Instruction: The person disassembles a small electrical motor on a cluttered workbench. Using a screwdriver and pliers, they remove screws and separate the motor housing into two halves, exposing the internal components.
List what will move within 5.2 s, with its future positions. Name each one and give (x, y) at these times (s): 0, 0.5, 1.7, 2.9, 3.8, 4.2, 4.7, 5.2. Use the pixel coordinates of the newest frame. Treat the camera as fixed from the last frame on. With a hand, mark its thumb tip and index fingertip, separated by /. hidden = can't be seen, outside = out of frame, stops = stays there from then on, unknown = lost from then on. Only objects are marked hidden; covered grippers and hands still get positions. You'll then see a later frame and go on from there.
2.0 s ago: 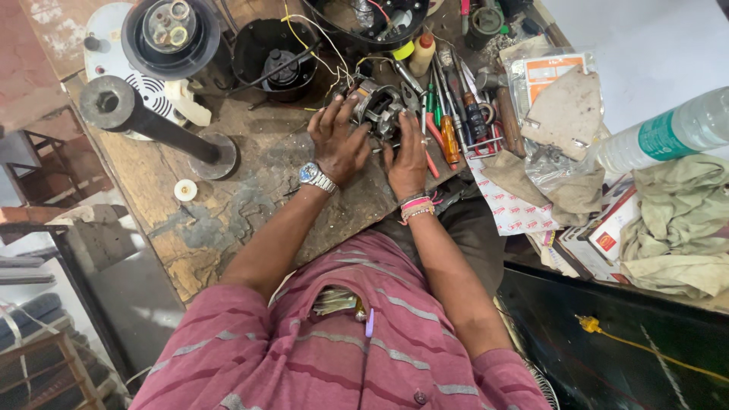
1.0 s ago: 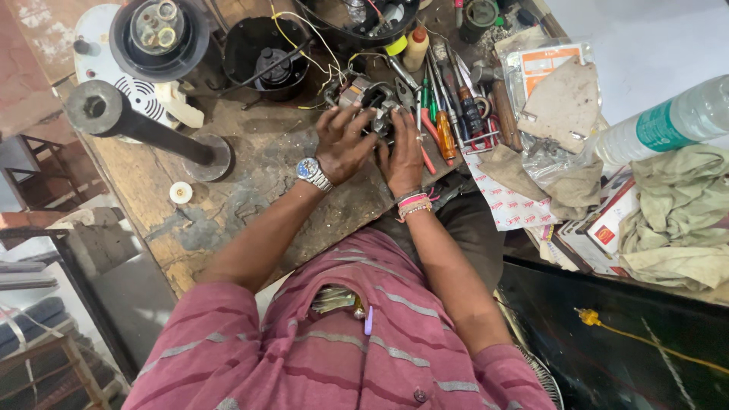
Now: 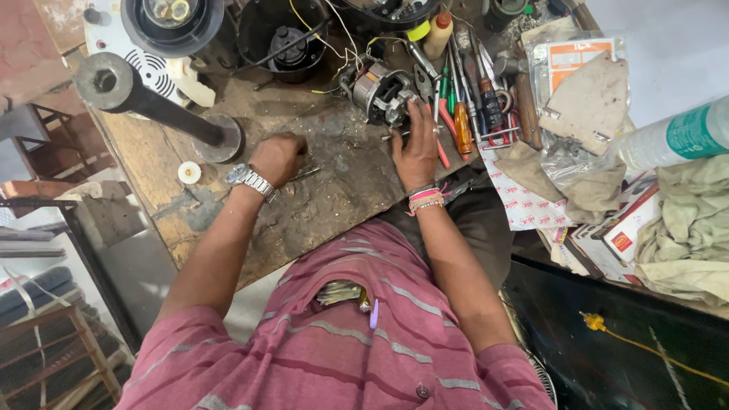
long thin screw: (304, 174) hidden hidden (291, 164) stops
orange-labelled plastic packet with beige card: (579, 95) (579, 95) (587, 86) (589, 76) stops
left hand: (301, 156)/(300, 151) (376, 124)/(328, 63) (378, 118)/(344, 71) stops
right hand: (396, 130)/(412, 101) (395, 132)/(414, 102) (520, 85)/(566, 55) (441, 8)/outside outside outside outside outside

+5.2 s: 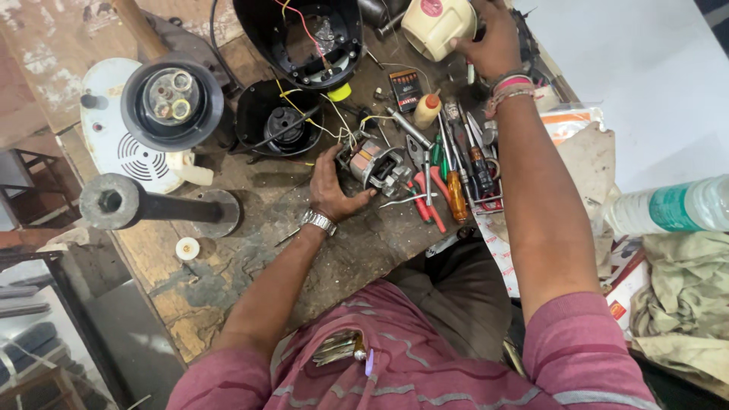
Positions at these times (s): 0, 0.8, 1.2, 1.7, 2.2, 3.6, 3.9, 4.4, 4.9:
cream plastic tub: (437, 27) (395, 59) stops
orange-labelled plastic packet with beige card: (579, 157) (579, 157) (579, 157) (579, 157) (579, 157) (579, 157) (573, 163) (578, 169) (578, 173)
right hand: (456, 45)/(471, 5) (426, 46)/(406, 23) (437, 28)/(426, 10) (410, 46)/(403, 21) (515, 73)/(530, 52) (479, 127)/(498, 90) (515, 183)/(563, 137) (512, 176)/(509, 150) (514, 172)/(531, 139)

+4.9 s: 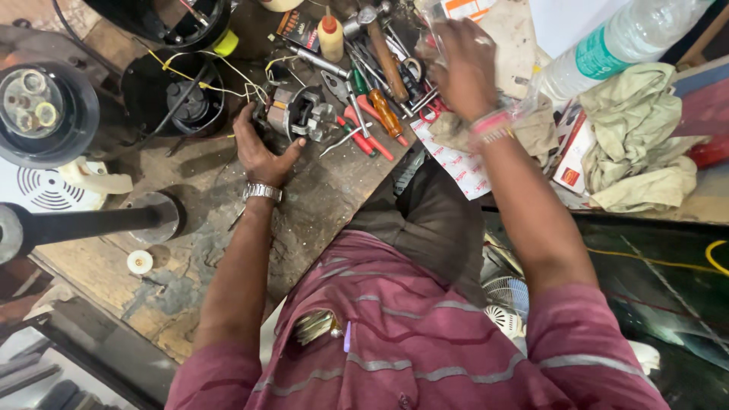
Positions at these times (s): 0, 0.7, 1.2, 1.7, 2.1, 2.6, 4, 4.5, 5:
wooden-handled hammer: (384, 55) (384, 55) (384, 55) (384, 55) (384, 55) (384, 55) (384, 55) (384, 55) (353, 13)
orange-labelled plastic packet with beige card: (490, 40) (479, 64) (478, 38) (511, 28) (447, 68) (438, 74) (465, 62) (451, 62) (447, 62)
right hand: (435, 69)/(438, 25) (482, 151)/(498, 116) (506, 83)/(514, 39) (538, 65)/(537, 27) (463, 120)/(455, 85) (373, 151)/(371, 143) (402, 89)/(396, 61) (448, 57)/(450, 34) (376, 68)/(368, 19)

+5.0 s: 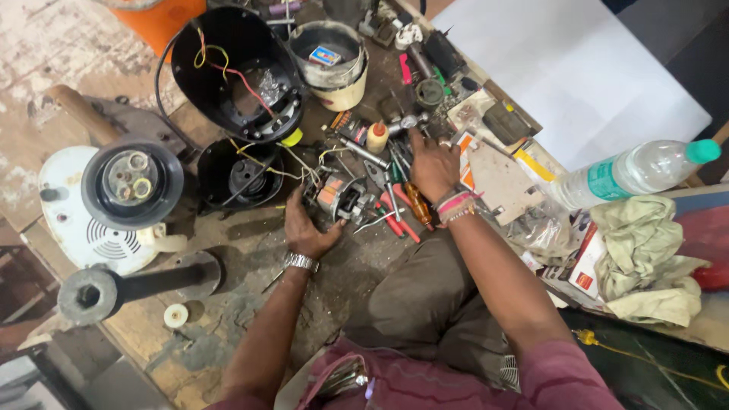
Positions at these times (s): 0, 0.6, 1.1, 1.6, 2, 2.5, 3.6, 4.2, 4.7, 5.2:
wooden-handled hammer: (412, 137) (435, 111) (389, 63) (395, 109) stops
orange-labelled plastic packet with beige card: (493, 179) (493, 179) (493, 179) (474, 175) (496, 162) hidden (467, 161) (467, 161) (467, 161) (459, 154)
beige rag: (483, 236) (483, 236) (492, 229) (502, 221) (510, 214) hidden (655, 244) (583, 221) (527, 258) (499, 276)
right hand: (416, 166)/(415, 128) (436, 127)/(450, 83) (398, 94)/(408, 52) (454, 182)/(464, 136) (516, 195)/(509, 166) unknown

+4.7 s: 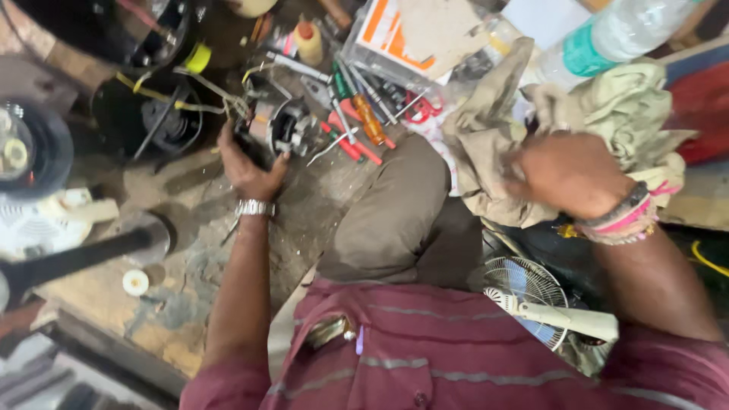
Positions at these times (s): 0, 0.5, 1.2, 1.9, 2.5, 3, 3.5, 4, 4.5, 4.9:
orange-labelled plastic packet with beige card: (416, 34) (411, 32) (458, 31) (409, 37) stops
beige rag: (501, 142) (454, 157) stops
right hand: (506, 179)/(508, 156) (431, 81)/(414, 44) (478, 76)/(471, 45) (346, 69)/(331, 36) (360, 37)/(352, 24) outside outside outside outside outside

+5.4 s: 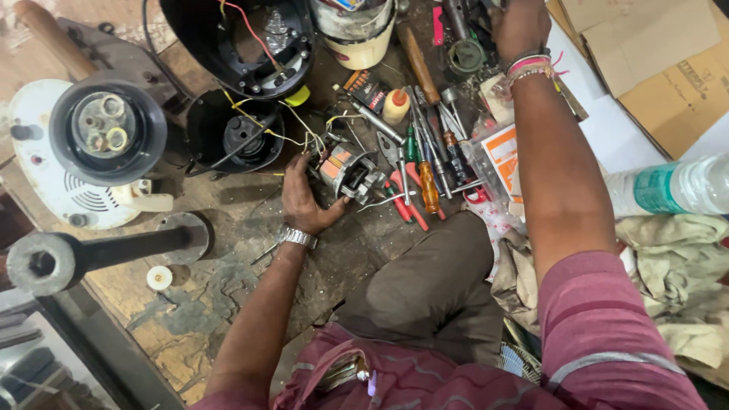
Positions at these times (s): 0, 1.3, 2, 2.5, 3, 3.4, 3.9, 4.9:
black boxy object: (483, 20) (495, 27) (525, 47) (508, 29) (494, 13) (496, 20) (499, 27) (496, 27)
right hand: (492, 9)/outside (482, 36)/(491, 16) (526, 61)/(549, 43) unknown

